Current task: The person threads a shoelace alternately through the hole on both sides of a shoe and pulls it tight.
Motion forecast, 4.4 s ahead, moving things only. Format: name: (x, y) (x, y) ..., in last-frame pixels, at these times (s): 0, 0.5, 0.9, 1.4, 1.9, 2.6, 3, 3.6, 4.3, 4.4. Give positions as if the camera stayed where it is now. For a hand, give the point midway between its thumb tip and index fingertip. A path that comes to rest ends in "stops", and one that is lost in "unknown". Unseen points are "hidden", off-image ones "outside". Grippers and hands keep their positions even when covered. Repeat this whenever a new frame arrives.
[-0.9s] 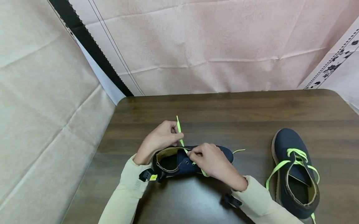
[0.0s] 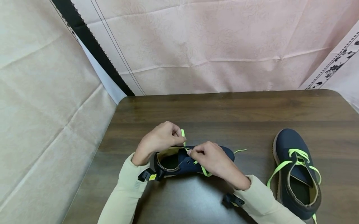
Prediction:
neon green shoelace: (185, 142) (186, 146) (187, 148) (187, 148) (187, 148) (188, 147) (188, 146) (191, 150) stops
left hand: (180, 142) (178, 134) (179, 131) (178, 126) (185, 131) (184, 144) (185, 143) (189, 141) (174, 128) (172, 128)
right hand: (192, 158) (188, 154) (189, 150) (190, 141) (183, 133) (185, 130) (185, 130) (184, 132) (200, 145) (202, 152)

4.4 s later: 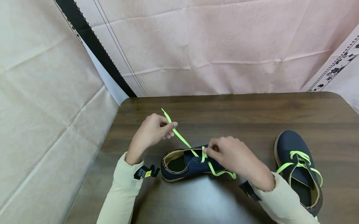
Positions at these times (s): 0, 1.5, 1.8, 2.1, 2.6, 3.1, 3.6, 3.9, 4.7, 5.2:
navy blue shoe: (198, 163) (201, 161) (204, 171) (204, 173) (205, 176) stops
neon green shoelace: (194, 151) (204, 155) (205, 164) (204, 167) (215, 169) (207, 166) (205, 165) (205, 162) (205, 162) (203, 167)
left hand: (174, 129) (191, 151) (194, 154) (195, 154) (220, 170) (219, 159) (215, 151) (212, 145) (211, 146) (204, 152)
right hand: (204, 153) (240, 160) (240, 161) (233, 169) (229, 168) (236, 158) (224, 154) (216, 140) (210, 138) (200, 150)

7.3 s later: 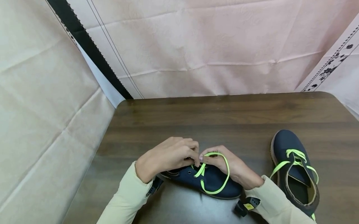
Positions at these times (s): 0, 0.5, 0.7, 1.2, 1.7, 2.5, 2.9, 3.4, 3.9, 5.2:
navy blue shoe: (202, 178) (201, 177) (201, 178) (201, 178) (200, 179) (199, 179) (199, 179) (198, 179) (199, 179) (212, 158)
neon green shoelace: (202, 169) (202, 168) (202, 168) (202, 169) (201, 169) (199, 165) (199, 165) (197, 164) hidden (211, 146)
left hand: (195, 165) (196, 165) (195, 165) (196, 165) (196, 159) (187, 146) (185, 142) (181, 135) unknown
right hand: (197, 160) (197, 160) (197, 160) (197, 159) (197, 159) (198, 158) (198, 158) (198, 158) (195, 161) (221, 160)

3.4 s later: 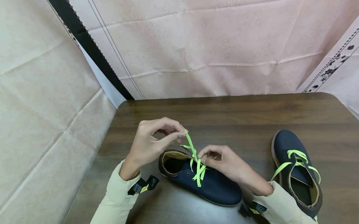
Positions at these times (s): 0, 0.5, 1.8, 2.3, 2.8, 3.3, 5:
navy blue shoe: (200, 179) (200, 179) (213, 159) (214, 159) (215, 164) (219, 159) (219, 163)
neon green shoelace: (199, 164) hidden (213, 146) (211, 142) (215, 149) (222, 146) (213, 146)
right hand: (199, 159) (196, 162) (222, 161) (213, 155) (214, 147) (230, 127) (211, 154)

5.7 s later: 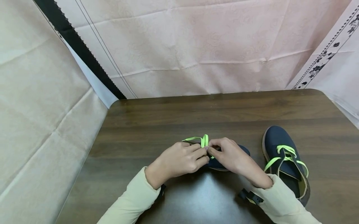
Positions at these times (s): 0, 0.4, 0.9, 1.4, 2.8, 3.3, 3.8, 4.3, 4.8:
navy blue shoe: (212, 161) (212, 161) (209, 160) (209, 160) (207, 161) (209, 159) (211, 159) (211, 157) (208, 137)
navy blue shoe: (286, 164) (286, 164) (286, 164) (286, 164) (286, 164) (286, 164) (286, 164) (290, 175) (290, 175)
neon green shoelace: (205, 142) (206, 144) (206, 152) (205, 152) (202, 154) (207, 154) (204, 131) stops
left hand: (204, 156) (206, 159) (203, 152) (200, 147) (194, 160) (177, 174) (189, 153) (191, 153) (190, 137)
right hand: (205, 151) (205, 147) (205, 144) (204, 150) (205, 158) (247, 148) (278, 139) (276, 134) (271, 130)

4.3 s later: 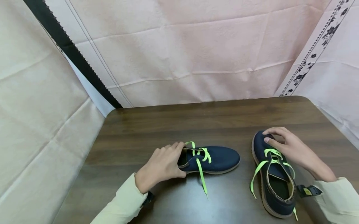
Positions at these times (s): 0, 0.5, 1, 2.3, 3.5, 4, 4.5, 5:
navy blue shoe: (203, 160) (200, 142) stops
navy blue shoe: (273, 173) (275, 174) (275, 173) (271, 168) (247, 169) (230, 166) (220, 166) hidden
left hand: (184, 158) (184, 142) (251, 181) (288, 216) (237, 199) (206, 188) (192, 178) unknown
right hand: (263, 137) (260, 134) (258, 134) (259, 134) (257, 137) (249, 144) (246, 159) unknown

